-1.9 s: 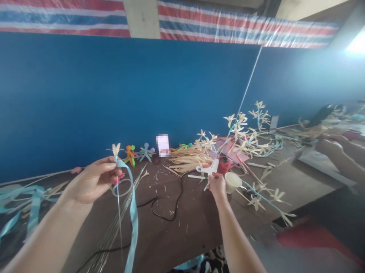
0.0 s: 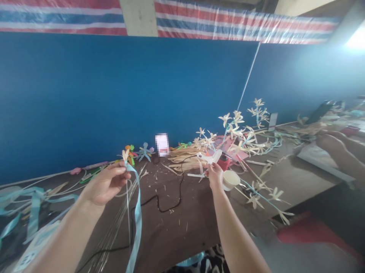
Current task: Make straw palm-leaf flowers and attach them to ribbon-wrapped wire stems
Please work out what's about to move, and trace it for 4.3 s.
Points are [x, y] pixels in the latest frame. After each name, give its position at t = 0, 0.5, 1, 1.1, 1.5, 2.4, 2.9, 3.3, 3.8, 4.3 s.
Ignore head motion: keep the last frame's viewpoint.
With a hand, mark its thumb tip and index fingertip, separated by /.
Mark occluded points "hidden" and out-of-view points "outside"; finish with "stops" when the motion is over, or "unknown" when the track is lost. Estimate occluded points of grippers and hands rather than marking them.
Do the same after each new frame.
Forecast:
straw flower on wire stem with blue ribbon: [126, 164] [126, 164] [142, 162] [146, 160] [152, 168] [152, 188] [154, 193] [157, 196] stops
left hand: [126, 171]/[125, 165] [127, 172]/[125, 166] [143, 167]/[141, 164] [149, 165]/[147, 163] [154, 172]/[153, 170] [155, 191]/[154, 189] [157, 196]/[156, 194] [157, 198]/[161, 197] [157, 199]/[159, 201] [156, 199]/[157, 200]

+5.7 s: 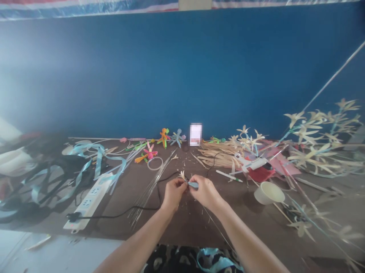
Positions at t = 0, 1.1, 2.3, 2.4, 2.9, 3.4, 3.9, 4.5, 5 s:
straw flower on wire stem with blue ribbon: [185, 181] [166, 171] [192, 185] [193, 186] [195, 186] [194, 187] [192, 187] [191, 184] [187, 183]
left hand: [188, 184]/[188, 184] [167, 172]/[166, 171] [194, 189]/[195, 190] [195, 189]/[197, 190] [197, 191]/[199, 187] [195, 191]/[195, 190] [193, 189]/[194, 191] [194, 185]/[194, 185] [189, 183]/[187, 184]

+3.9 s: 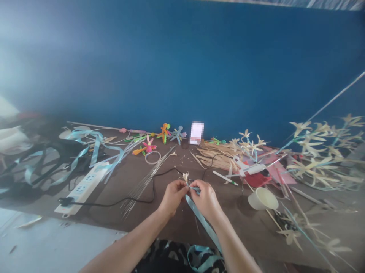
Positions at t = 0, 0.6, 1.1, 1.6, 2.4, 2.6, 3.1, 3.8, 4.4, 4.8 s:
straw flower on wire stem with blue ribbon: [188, 185] [187, 181] [183, 181] [185, 182] [188, 183] [187, 183] [186, 183] [191, 170] [190, 167] [193, 169]
left hand: [189, 187]/[189, 189] [190, 183]/[190, 183] [185, 180]/[183, 181] [186, 183]/[186, 184] [189, 187]/[190, 184] [189, 186]/[189, 185] [188, 187]/[190, 186] [192, 171]/[192, 171] stops
right hand: [194, 189]/[191, 190] [195, 184]/[193, 186] [213, 183]/[209, 182] [199, 182]/[192, 175] [194, 186]/[191, 187] [193, 186]/[190, 187] [193, 187]/[189, 186] [197, 176]/[195, 174] [194, 172]/[193, 174] [195, 174]/[195, 176]

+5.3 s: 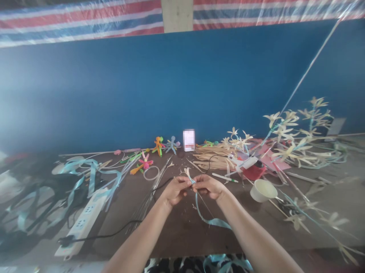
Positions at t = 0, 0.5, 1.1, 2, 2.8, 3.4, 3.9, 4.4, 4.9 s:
straw flower on wire stem with blue ribbon: [190, 179] [188, 178] [189, 179] [189, 180] [187, 181] [185, 182] [189, 185] [187, 185] [189, 187]
right hand: [193, 186]/[193, 186] [194, 181]/[194, 183] [194, 182]/[194, 183] [195, 181]/[195, 183] [193, 184]/[192, 186] [193, 185]/[191, 186] [194, 187]/[194, 188] [193, 188]/[192, 190] [193, 193]/[193, 194]

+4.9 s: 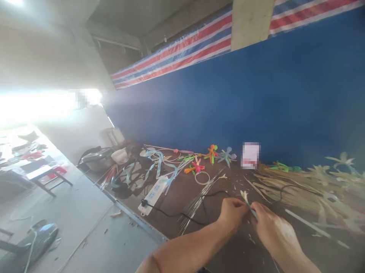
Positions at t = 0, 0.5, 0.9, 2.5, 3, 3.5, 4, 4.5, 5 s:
straw flower on wire stem with blue ribbon: [249, 206] [256, 205] [256, 204] [256, 203] [252, 200] [234, 200] [222, 199] [218, 200] [231, 197]
small straw flower: [223, 177] [223, 177] [223, 177] [223, 177] [223, 177] [223, 177] [223, 177] [230, 179] [240, 183]
left hand: [249, 208]/[251, 209] [259, 208]/[257, 208] [258, 207]/[257, 208] [260, 209]/[260, 209] [254, 206]/[254, 205] [240, 202]/[237, 204] [224, 198]/[223, 201] [221, 202]/[220, 204] [233, 197]/[232, 201]
right hand: [255, 215]/[254, 215] [259, 212]/[260, 215] [258, 210]/[261, 213] unknown

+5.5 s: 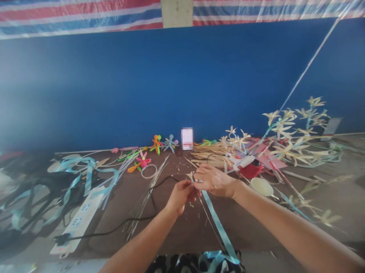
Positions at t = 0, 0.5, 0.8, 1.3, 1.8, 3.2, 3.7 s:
left hand: [196, 183]/[197, 188] [200, 188]/[200, 188] [199, 186]/[197, 186] [200, 186]/[199, 184] [200, 187]/[199, 184] [199, 183]/[199, 181] [199, 181]/[198, 180]

